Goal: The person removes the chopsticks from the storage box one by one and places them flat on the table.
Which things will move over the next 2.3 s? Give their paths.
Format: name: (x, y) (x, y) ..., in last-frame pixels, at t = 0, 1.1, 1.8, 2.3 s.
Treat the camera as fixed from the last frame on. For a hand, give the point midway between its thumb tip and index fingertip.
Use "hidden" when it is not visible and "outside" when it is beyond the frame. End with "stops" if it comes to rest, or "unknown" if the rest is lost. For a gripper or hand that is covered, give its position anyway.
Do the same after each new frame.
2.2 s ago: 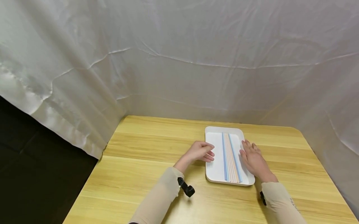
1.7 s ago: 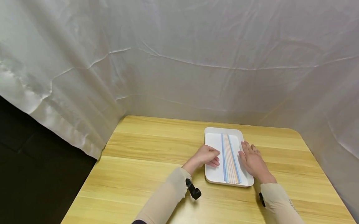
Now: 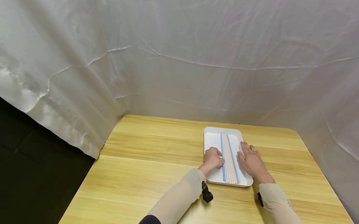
blue straw-like chopstick: (223, 157) (221, 157) (221, 155) (215, 147)
left hand: (222, 159) (222, 160) (224, 159) (217, 150)

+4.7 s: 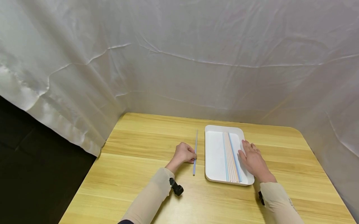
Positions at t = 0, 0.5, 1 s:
left hand: (197, 156) (198, 153) (208, 144)

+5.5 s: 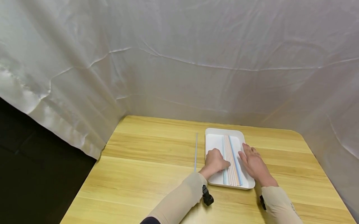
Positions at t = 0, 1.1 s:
pale teal straw-like chopstick: (224, 160) (213, 150)
left hand: (226, 165) (215, 152)

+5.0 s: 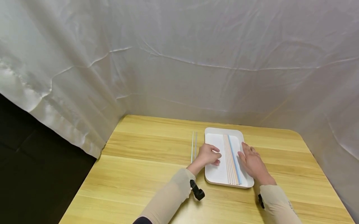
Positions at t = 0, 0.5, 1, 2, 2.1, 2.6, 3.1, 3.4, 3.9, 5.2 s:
pale pink straw-like chopstick: (226, 159) (226, 159) (226, 159) (226, 159) (226, 159) (224, 159) (224, 158) (223, 159) (224, 157) (198, 151)
left hand: (221, 154) (225, 156) (225, 158) (226, 159) (226, 160) (226, 160) (226, 160) (226, 160) (227, 158) (200, 152)

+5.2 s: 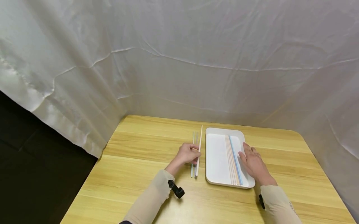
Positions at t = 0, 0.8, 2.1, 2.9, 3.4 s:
pale pink straw-like chopstick: (199, 151) (188, 154) stops
left hand: (201, 152) (190, 155) (190, 155) (213, 153) (225, 156)

